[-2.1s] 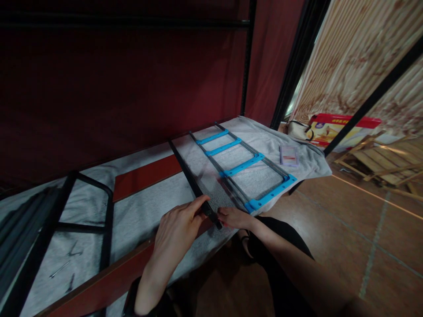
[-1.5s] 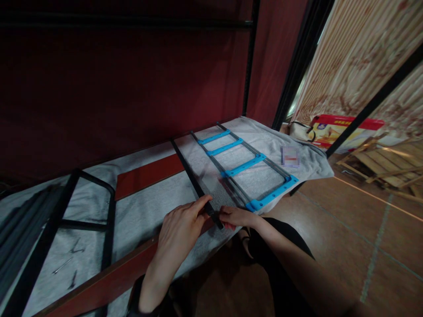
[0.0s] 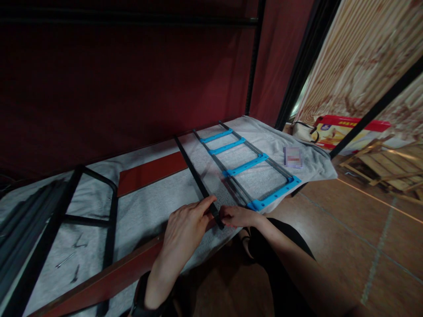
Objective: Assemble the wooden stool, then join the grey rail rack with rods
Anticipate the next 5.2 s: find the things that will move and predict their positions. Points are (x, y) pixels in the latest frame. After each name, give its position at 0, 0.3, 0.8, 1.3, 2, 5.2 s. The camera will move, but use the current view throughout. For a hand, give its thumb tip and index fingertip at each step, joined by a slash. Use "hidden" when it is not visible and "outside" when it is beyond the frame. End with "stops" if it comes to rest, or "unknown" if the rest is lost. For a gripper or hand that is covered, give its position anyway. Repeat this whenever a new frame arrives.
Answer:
long red-brown wooden board: (139, 262) (139, 262) (138, 263) (138, 264) (140, 266) (156, 257)
black metal stool side frame: (199, 182) (199, 182) (199, 183) (199, 183) (200, 183) (188, 172)
left hand: (205, 214)/(215, 198) (206, 214)/(216, 199) (208, 215)/(217, 199) (207, 216)/(217, 200) (209, 218)/(218, 201) (214, 224)/(218, 204)
right hand: (223, 221)/(220, 222) (222, 220)/(220, 223) (221, 220)/(220, 223) (222, 220)/(219, 221) (223, 221)/(220, 218) (137, 215)/(137, 221)

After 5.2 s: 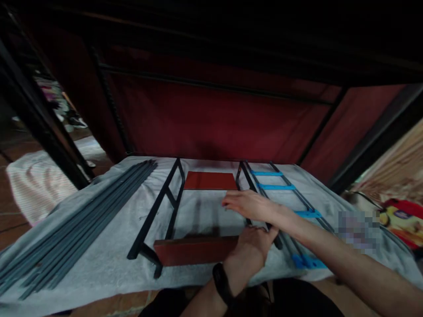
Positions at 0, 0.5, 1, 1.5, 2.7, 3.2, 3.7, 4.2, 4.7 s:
long red-brown wooden board: (211, 250) (212, 245) (223, 243) (223, 244) (235, 241) (233, 241) (232, 240) (231, 242) (226, 243)
black metal stool side frame: (256, 194) (261, 203) (266, 207) (265, 207) (273, 206) (270, 206) (274, 206) (271, 206) (269, 207)
small dark screw: hidden (286, 224) (286, 233) (282, 232) hidden hidden hidden hidden hidden
left hand: (269, 250)/(275, 233) (263, 237)/(264, 226) (269, 238)/(268, 238) (270, 240)/(270, 238) (266, 238)/(266, 234) stops
right hand: (229, 208)/(225, 212) (288, 222)/(285, 227) (292, 229)/(289, 234) (286, 229)/(280, 234) (281, 231)/(279, 235) (280, 226)/(279, 240) (284, 230)/(281, 235) (280, 228)/(280, 244) (283, 233)/(280, 240)

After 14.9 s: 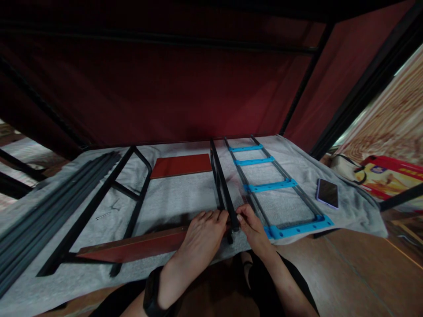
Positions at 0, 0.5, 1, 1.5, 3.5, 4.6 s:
long red-brown wooden board: (160, 242) (166, 243) (159, 254) (138, 261) (139, 261) (131, 274)
black metal stool side frame: (122, 195) (122, 195) (122, 195) (122, 195) (128, 210) (119, 212)
left hand: (220, 225)/(226, 221) (223, 232)/(224, 224) (197, 231)/(191, 215) (42, 215)/(58, 214) (109, 280)/(117, 266) (123, 258)/(130, 250)
right hand: (237, 216)/(236, 219) (242, 215)/(239, 213) (251, 219)/(249, 209) (145, 279)/(130, 279) (122, 261)/(119, 250) (75, 274)/(51, 272)

